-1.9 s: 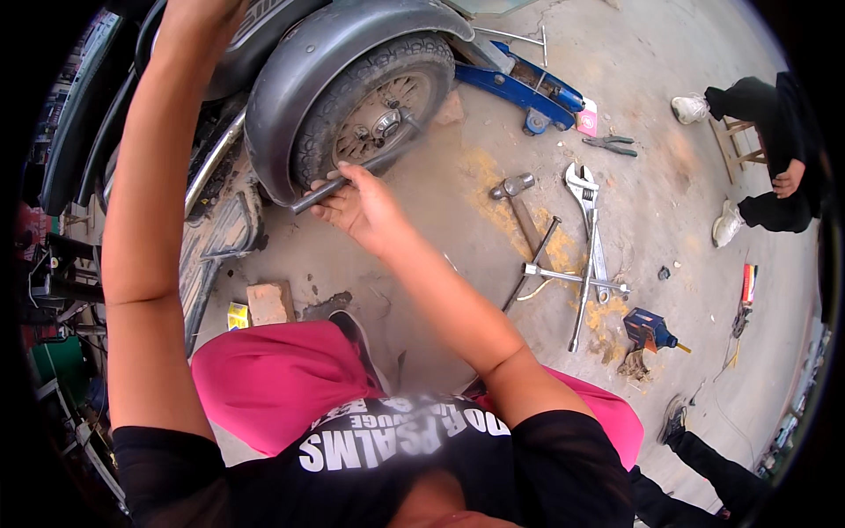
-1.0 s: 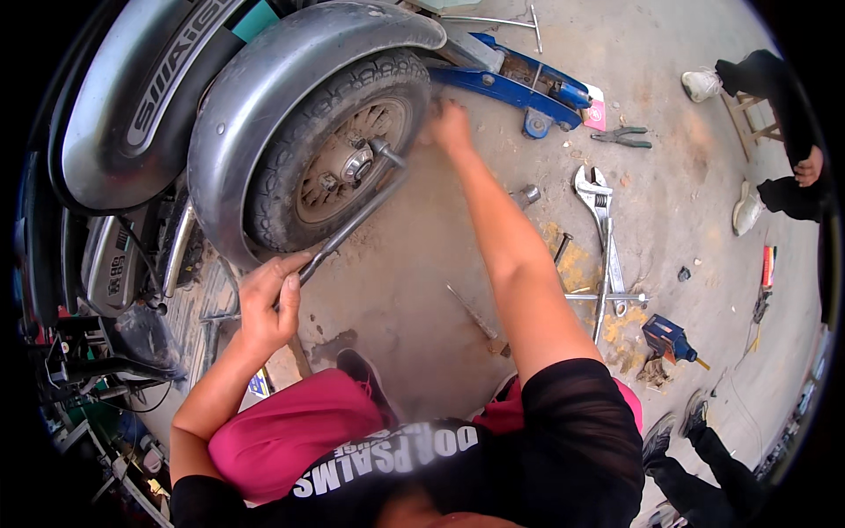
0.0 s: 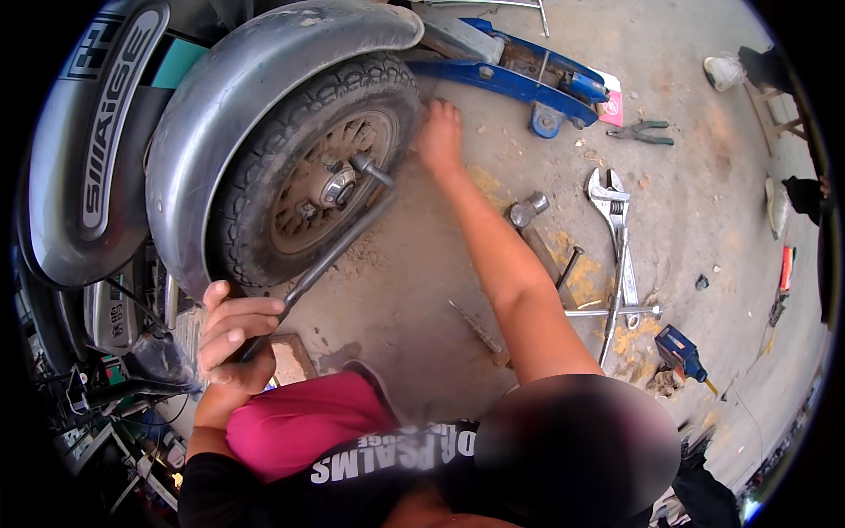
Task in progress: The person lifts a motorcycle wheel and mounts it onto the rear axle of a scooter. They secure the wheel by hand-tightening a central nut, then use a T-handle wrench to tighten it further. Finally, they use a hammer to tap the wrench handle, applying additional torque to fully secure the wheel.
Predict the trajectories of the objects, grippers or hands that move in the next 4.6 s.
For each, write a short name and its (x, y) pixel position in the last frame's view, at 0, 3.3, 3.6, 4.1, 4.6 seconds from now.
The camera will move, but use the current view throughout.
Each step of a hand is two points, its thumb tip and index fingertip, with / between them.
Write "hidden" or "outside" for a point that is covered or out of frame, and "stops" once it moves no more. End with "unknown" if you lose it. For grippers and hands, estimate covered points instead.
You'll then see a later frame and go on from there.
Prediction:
L-shaped socket wrench: (330, 257) (271, 347) (317, 337) (320, 267) (543, 332)
left hand: (222, 379)/(237, 326) (187, 290)/(246, 315) (205, 288)/(247, 315) (175, 250)/(215, 284) (339, 335)/(350, 330)

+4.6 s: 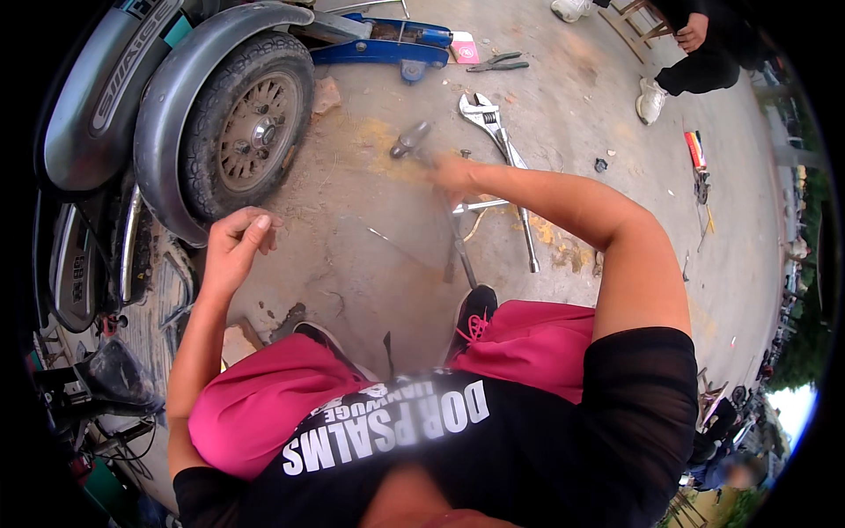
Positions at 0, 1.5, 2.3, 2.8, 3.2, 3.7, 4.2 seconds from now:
L-shaped socket wrench: (456, 231) (478, 230) stops
dark-handled pliers: (496, 63) (492, 64) (495, 59) (487, 51) (487, 47) stops
left hand: (264, 218)/(274, 225) (177, 101)/(180, 51) unknown
right hand: (423, 178)/(429, 179) (499, 73)/(494, 66) (484, 88)/(477, 85) (487, 76)/(473, 73) (489, 72)/(479, 69) (488, 65)/(477, 64) (487, 62)/(480, 63)

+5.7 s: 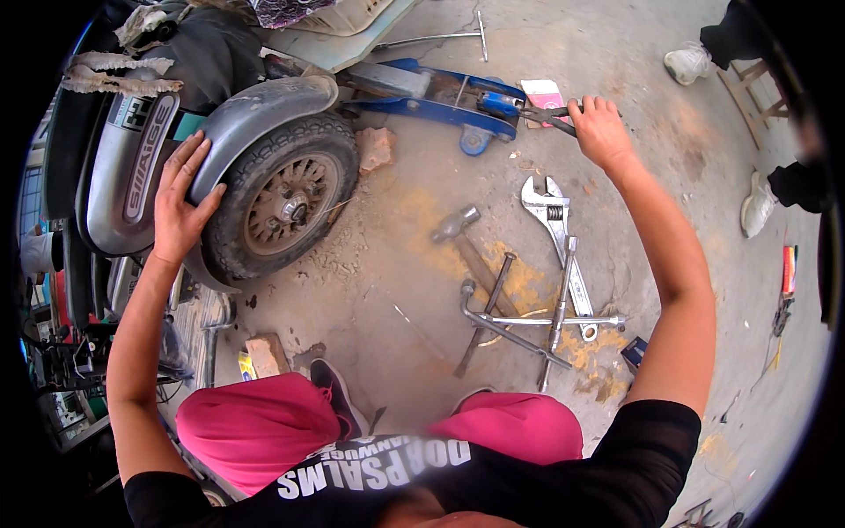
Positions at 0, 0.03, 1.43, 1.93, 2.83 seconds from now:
dark-handled pliers: (554, 116) (554, 116) (575, 122) (624, 157) (648, 166)
blue hydraulic floor jack: (442, 98) (442, 98) (469, 98) (523, 107) (545, 104)
right hand: (587, 124)/(578, 106) (586, 123)/(577, 105) (602, 127)/(596, 108) (650, 169)/(647, 150) (673, 180)/(671, 166)

